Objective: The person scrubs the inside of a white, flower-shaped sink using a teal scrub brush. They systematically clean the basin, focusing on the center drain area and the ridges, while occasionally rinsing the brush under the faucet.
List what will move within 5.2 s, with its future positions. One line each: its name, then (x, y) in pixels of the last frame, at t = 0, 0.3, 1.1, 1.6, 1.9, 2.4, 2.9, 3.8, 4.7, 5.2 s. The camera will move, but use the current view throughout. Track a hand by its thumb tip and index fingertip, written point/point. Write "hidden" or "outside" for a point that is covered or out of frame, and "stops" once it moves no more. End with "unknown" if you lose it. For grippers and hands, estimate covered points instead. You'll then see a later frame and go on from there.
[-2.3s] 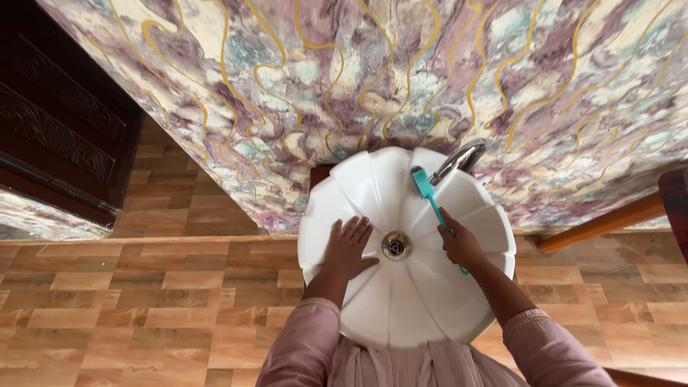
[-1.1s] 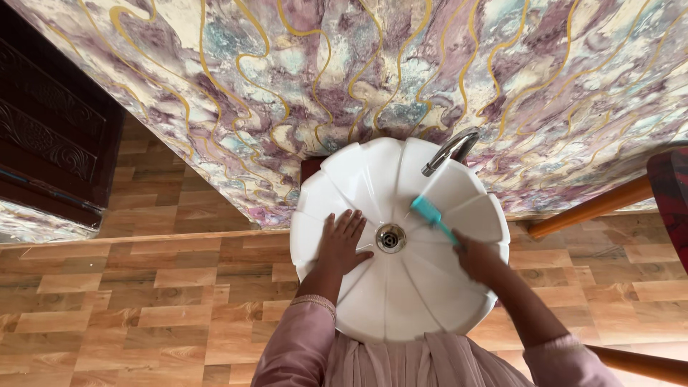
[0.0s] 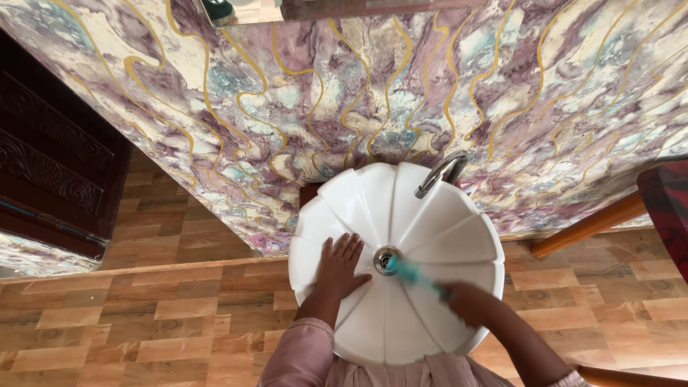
teal scrub brush: (428, 284) (440, 281) (421, 305) (413, 327) (411, 319) (414, 302) (428, 270) (321, 243) (408, 294) (401, 272)
left hand: (371, 275)/(360, 239) (371, 275)/(360, 239) (372, 274)/(362, 238) (371, 273)/(361, 237) (371, 272)/(360, 236) (369, 271)/(361, 238) (371, 271)/(362, 239) (338, 233)/(335, 216) (397, 261)/(409, 235) (404, 272)/(411, 253)
right hand: (441, 302)/(428, 293) (444, 304)/(434, 293) (435, 318)/(423, 304) (432, 321)/(420, 310) (429, 315)/(418, 303) (432, 301)/(424, 288) (429, 286)/(427, 268) (418, 280)/(415, 271) (470, 263)/(468, 250) (473, 260)/(469, 251)

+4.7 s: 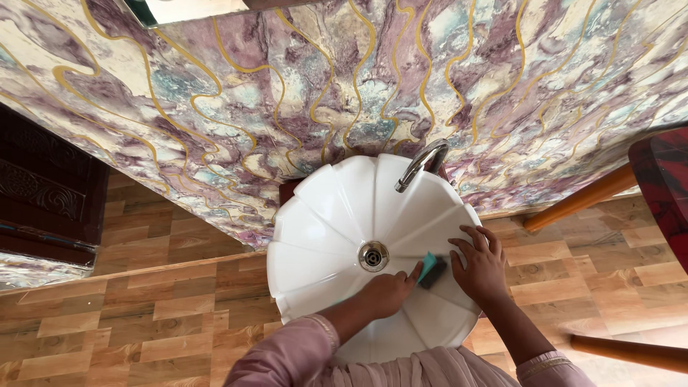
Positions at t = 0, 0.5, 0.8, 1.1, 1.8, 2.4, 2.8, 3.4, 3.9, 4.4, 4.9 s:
teal scrub brush: (394, 291) (388, 268) (315, 229) (355, 215) (327, 219) (308, 218) (395, 256) (367, 212) (389, 210) (412, 295) (398, 286)
left hand: (382, 258)/(392, 231) (391, 268)/(396, 248) (339, 230)/(351, 203) (359, 211)/(355, 180) (342, 219)/(352, 188) (335, 221)/(339, 204) (404, 264)/(418, 252) (381, 213)/(385, 189) (398, 209)/(403, 180) (421, 295)/(434, 269) (407, 283)/(406, 275)
right hand: (453, 258)/(452, 245) (457, 255)/(453, 246) (456, 257)/(453, 249) (457, 256)/(453, 249) (455, 256)/(454, 247) (454, 256)/(453, 247) (458, 253)/(456, 243) (457, 252)/(463, 232) (462, 247)/(465, 228) (469, 254)/(493, 223) (460, 249)/(472, 230)

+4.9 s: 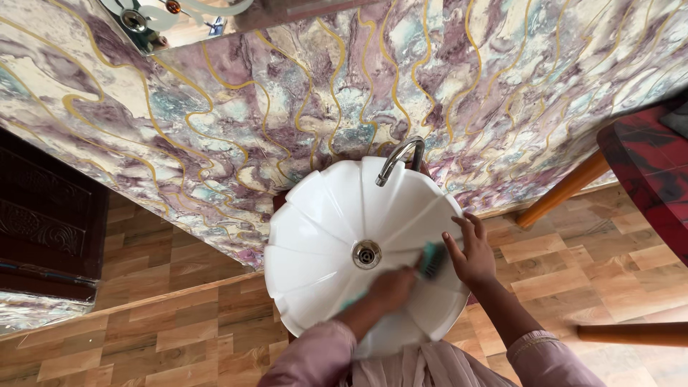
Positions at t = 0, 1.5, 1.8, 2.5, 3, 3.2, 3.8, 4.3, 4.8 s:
teal scrub brush: (393, 282) (345, 284) (355, 302) (281, 267) (347, 313) (297, 285) (343, 290) (334, 272) (364, 283)
left hand: (402, 277)/(401, 271) (361, 282)/(363, 268) (370, 310)/(372, 304) (308, 270)/(311, 253) (363, 319)/(366, 305) (319, 279)/(317, 261) (360, 283)/(363, 259) (353, 263)/(352, 257) (380, 282)/(379, 272)
right hand: (445, 234)/(455, 217) (430, 253)/(427, 249) (430, 250)/(422, 246) (429, 250)/(424, 247) (430, 248)/(423, 245) (433, 249)/(425, 247) (442, 242)/(434, 236) stops

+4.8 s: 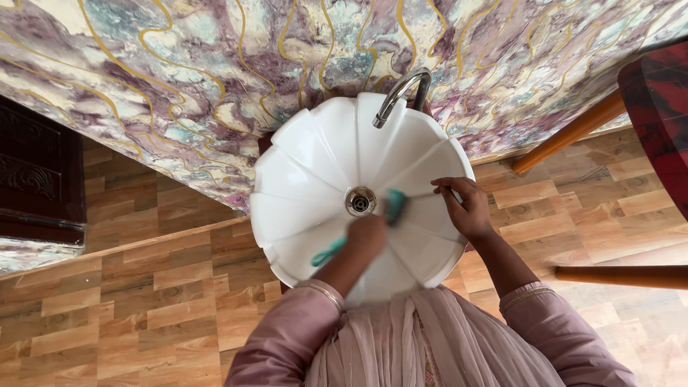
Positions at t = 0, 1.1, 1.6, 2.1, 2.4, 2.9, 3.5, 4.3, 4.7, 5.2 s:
teal scrub brush: (360, 230) (324, 225) (328, 224) (329, 224) (328, 224) (326, 224) (286, 210) (371, 268) (257, 233) (304, 267)
left hand: (376, 230)/(376, 219) (339, 222)/(339, 189) (341, 221)/(343, 187) (342, 223)/(342, 187) (342, 223)/(343, 187) (344, 222)/(344, 188) (307, 209)/(311, 190) (373, 257)/(374, 239) (290, 230)/(286, 214) (334, 279)/(352, 258)
right hand: (445, 188)/(437, 183) (469, 219)/(486, 198) (485, 217)/(477, 200) (466, 241)/(483, 221) (473, 256)/(483, 229) (502, 222)/(489, 213) (433, 205)/(423, 201) stops

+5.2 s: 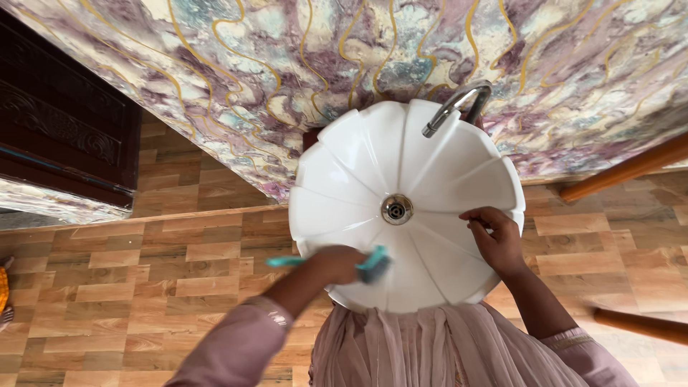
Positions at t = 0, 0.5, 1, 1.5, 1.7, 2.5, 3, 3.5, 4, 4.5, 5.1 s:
teal scrub brush: (329, 263) (282, 228) (316, 216) (293, 214) (339, 221) (427, 228) (408, 163) (389, 232) (394, 238) (430, 235) (423, 247)
left hand: (358, 280)/(378, 262) (333, 270)/(313, 268) (345, 232)/(348, 220) (317, 209)/(312, 199) (353, 206)/(351, 206) (437, 229)/(453, 202) (410, 157)/(411, 121) (408, 228)/(415, 200) (407, 213)/(419, 204) (407, 208)/(417, 219) (407, 249)/(403, 254)
right hand: (474, 221)/(466, 217) (470, 223)/(463, 217) (471, 225)/(463, 219) (473, 220)/(464, 214) (475, 219)/(466, 213) (476, 222)/(468, 216) (483, 219)/(473, 215) (488, 221)/(479, 216) (404, 252)/(421, 223) (439, 230)/(430, 225) (428, 254)/(420, 237)

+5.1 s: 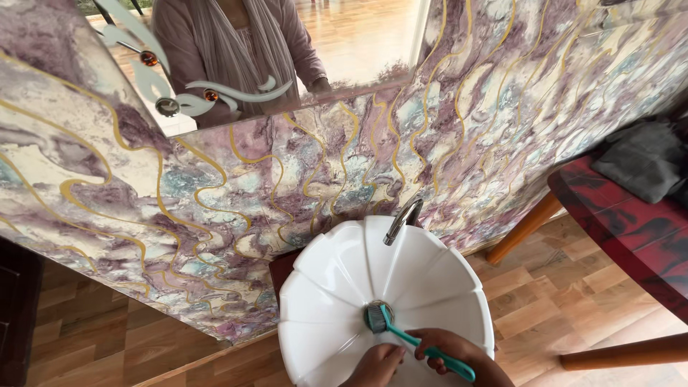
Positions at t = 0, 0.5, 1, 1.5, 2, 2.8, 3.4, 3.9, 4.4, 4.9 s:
teal scrub brush: (415, 343) (428, 336) (376, 343) (377, 334) (399, 346) (371, 345) (389, 345) (405, 355) (365, 334) (371, 337)
left hand: (401, 350)/(398, 357) (358, 314)/(358, 307) (355, 314)/(361, 308) (379, 321)/(387, 312) (382, 330)/(389, 322) (401, 325)/(414, 313) (386, 331)/(405, 318) (386, 333)/(407, 317) (390, 336)/(410, 319) (388, 337)/(408, 323)
right hand: (423, 349)/(408, 334) (425, 359)/(431, 332) (366, 347)/(378, 336) (366, 355)/(381, 335) (385, 358)/(404, 340) (364, 366)/(385, 347) (367, 355)/(389, 349) (374, 356)/(400, 354) (361, 355)/(379, 344) (362, 356)/(381, 347)

